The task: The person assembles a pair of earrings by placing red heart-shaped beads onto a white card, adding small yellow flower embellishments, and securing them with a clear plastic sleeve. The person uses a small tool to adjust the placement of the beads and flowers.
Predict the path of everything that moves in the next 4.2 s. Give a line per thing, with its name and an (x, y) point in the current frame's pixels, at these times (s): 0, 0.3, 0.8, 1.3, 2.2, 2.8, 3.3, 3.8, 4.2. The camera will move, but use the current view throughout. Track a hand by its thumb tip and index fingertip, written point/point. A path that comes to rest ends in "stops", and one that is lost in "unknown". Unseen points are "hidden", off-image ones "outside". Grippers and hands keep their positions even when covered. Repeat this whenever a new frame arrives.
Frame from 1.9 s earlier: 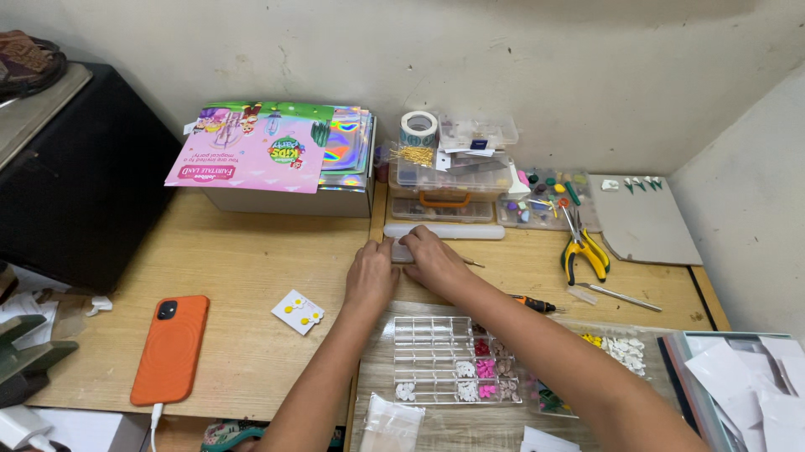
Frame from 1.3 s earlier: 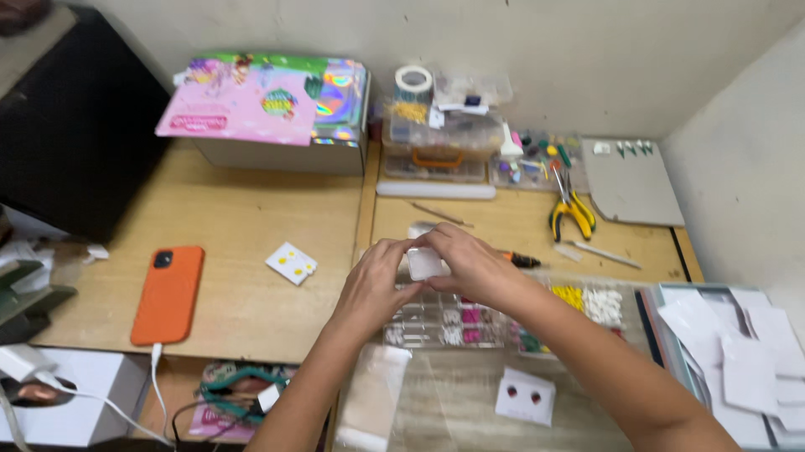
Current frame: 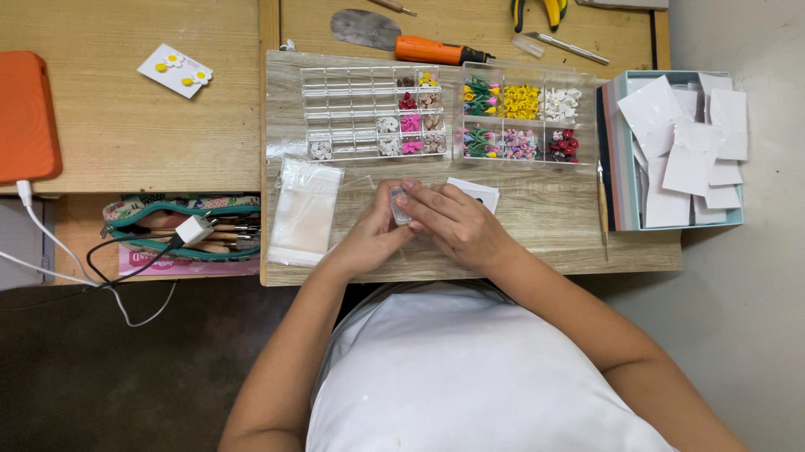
small clear plastic box: (401, 206) (397, 205) (415, 190) (436, 178) (406, 192) (408, 192) (404, 192) (400, 193) (407, 194)
left hand: (417, 224)/(413, 186) (413, 223)/(410, 186) (430, 223)/(416, 163) (357, 174)/(389, 145) (398, 212)/(392, 160) (401, 213)/(388, 173) (400, 212)/(388, 161) (400, 214)/(390, 161) (419, 220)/(401, 184)
right hand: (410, 223)/(397, 203) (407, 220)/(396, 200) (415, 208)/(407, 182) (433, 199)/(432, 170) (403, 211)/(412, 193) (420, 162)/(418, 158) (414, 193)/(416, 191) (408, 200)/(415, 196) (425, 201)/(431, 200)

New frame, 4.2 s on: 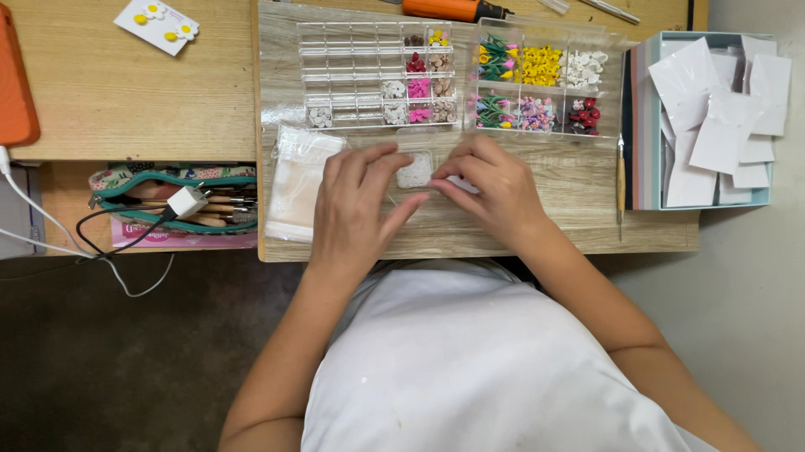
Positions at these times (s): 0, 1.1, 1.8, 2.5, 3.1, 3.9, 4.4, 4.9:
white card with red earrings: (463, 185) (492, 178) (505, 231) (505, 237) (502, 234) (367, 197) (372, 198) (378, 200)
left hand: (427, 198)/(409, 158) (468, 188)/(459, 173) (481, 231)/(475, 215) (483, 236)/(479, 220) (479, 229)/(478, 214) (349, 187)/(354, 174) (354, 189)/(361, 175) (359, 190)/(365, 178)
right hand: (434, 177)/(440, 176) (506, 183)/(511, 181) (506, 208)/(506, 204) (498, 217)/(496, 215) (499, 213)/(499, 208) (426, 164)/(425, 161) (412, 169)/(415, 173) (408, 171)/(418, 174)

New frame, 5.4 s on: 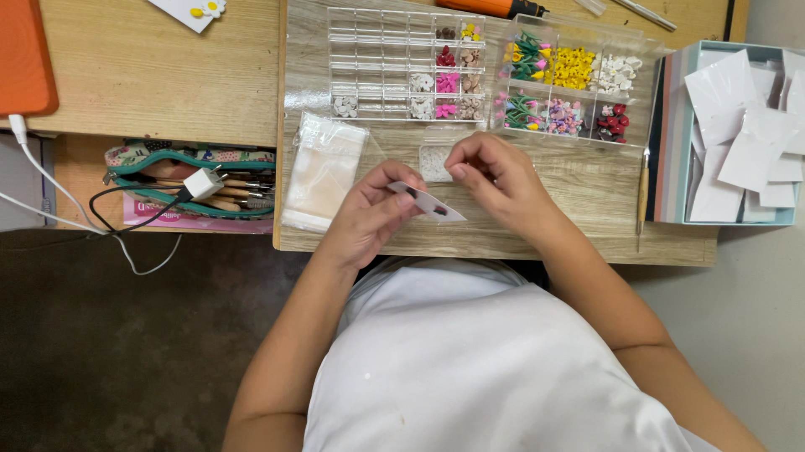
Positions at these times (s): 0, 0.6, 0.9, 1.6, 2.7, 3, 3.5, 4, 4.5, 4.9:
white card with red earrings: (426, 202) (469, 222) (469, 224) (471, 230) (449, 208) (437, 194) (390, 170) (385, 166) (390, 170) (390, 172)
left hand: (411, 195)/(414, 183) (452, 215)/(455, 205) (453, 215)/(455, 205) (458, 223)/(457, 204) (439, 211)/(430, 194) (417, 193)/(415, 173) (412, 172)/(408, 172) (402, 171)/(402, 172) (408, 174)/(409, 174) (407, 174)/(409, 174)
right hand: (453, 166)/(449, 164) (474, 200)/(473, 195) (475, 201)/(476, 198) (473, 211)/(472, 210) (506, 210)/(477, 175) (470, 197)/(479, 194) (453, 166)/(453, 161) (437, 167)/(440, 168) stops

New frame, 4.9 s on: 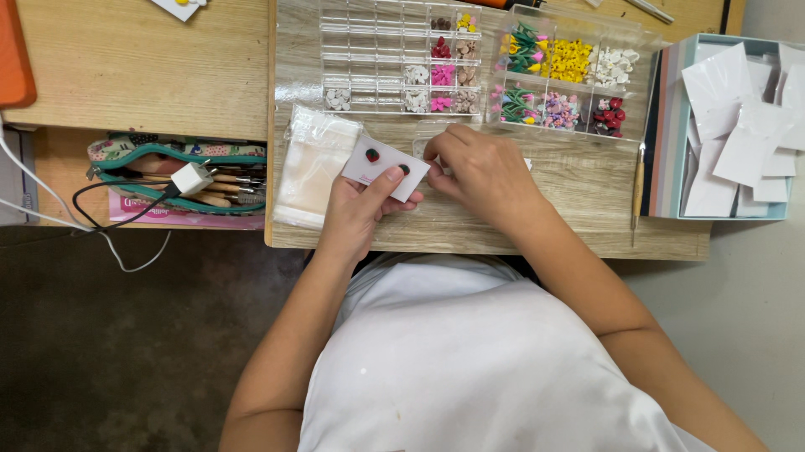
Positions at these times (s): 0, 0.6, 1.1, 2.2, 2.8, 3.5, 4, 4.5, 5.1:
white card with red earrings: (385, 167) (395, 172) (398, 174) (426, 212) (432, 213) (431, 212) (430, 211) (420, 199) (433, 176)
left hand: (403, 169)/(404, 169) (412, 170)/(417, 166) (416, 173)/(424, 168) (442, 223)/(439, 210) (444, 223)/(440, 212) (444, 219)/(440, 209) (437, 214)/(430, 203) (430, 201)/(422, 189) (443, 180)/(433, 166)
right hand: (428, 163)/(437, 160) (442, 158)/(443, 151) (443, 156)/(446, 153) (460, 200)/(457, 200) (461, 204)/(458, 203) (454, 209)/(452, 206) (454, 209)/(447, 206) (447, 201)/(445, 199) (459, 180)/(455, 171)

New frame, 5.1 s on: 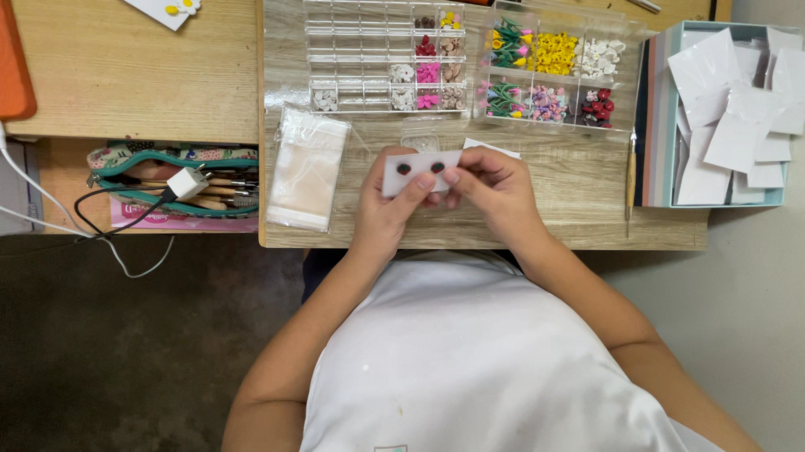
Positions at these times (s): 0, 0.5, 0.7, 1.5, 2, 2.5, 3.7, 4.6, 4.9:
white card with red earrings: (421, 172) (448, 168) (452, 172) (476, 158) (487, 150) (523, 157) (522, 153) (481, 155) (495, 158)
wooden-handled dotting tool: (631, 180) (631, 180) (631, 180) (631, 180) (631, 180) (631, 180) (600, 193) (547, 224) (543, 226)
left hand: (430, 176)/(421, 162) (414, 155)/(424, 165) (424, 156)/(433, 166) (451, 169)/(447, 167) (459, 163)/(460, 157) (496, 167)/(496, 160) (498, 165)/(500, 160) (455, 176)/(457, 167) (465, 178)/(465, 167)
right hand: (447, 175)/(444, 167) (473, 165)/(471, 163) (473, 170)/(470, 170) (506, 157)/(504, 159) (519, 154)/(515, 147) (617, 175)/(623, 155) (616, 221)/(620, 214) (510, 187)/(517, 191) (505, 189)/(518, 196)

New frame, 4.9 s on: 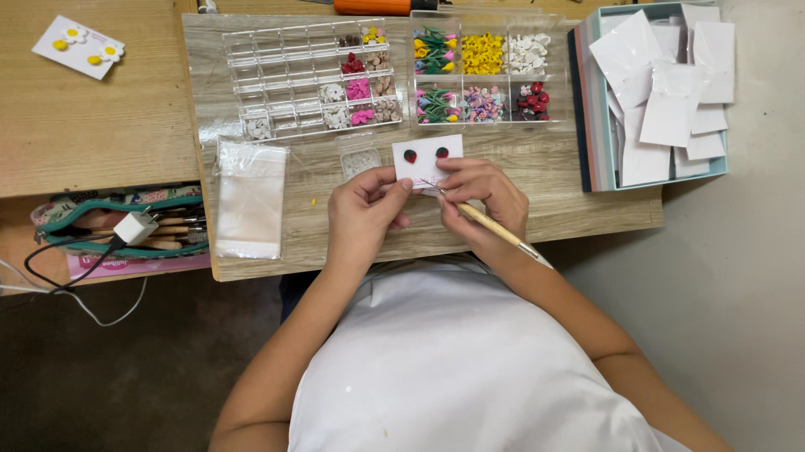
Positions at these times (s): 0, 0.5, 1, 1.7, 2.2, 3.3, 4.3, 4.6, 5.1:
white card with red earrings: (428, 162) (430, 162) (427, 159) (422, 157) (420, 160) (413, 150) (404, 159) stops
wooden-handled dotting tool: (487, 222) (480, 221) (472, 229) (476, 216) (474, 213) (504, 196) (498, 196) stops
left hand: (406, 185)/(407, 174) (410, 185)/(410, 175) (409, 185)/(410, 178) (405, 185)/(408, 180) (404, 187)/(409, 181) (413, 175)/(407, 163) (417, 177)/(413, 190) stops
right hand: (437, 192)/(448, 198) (434, 190)/(440, 194) (429, 193)/(435, 199) (432, 187)/(437, 194) (428, 185)/(438, 193) (453, 178)/(468, 178) (443, 177)/(456, 177) stops

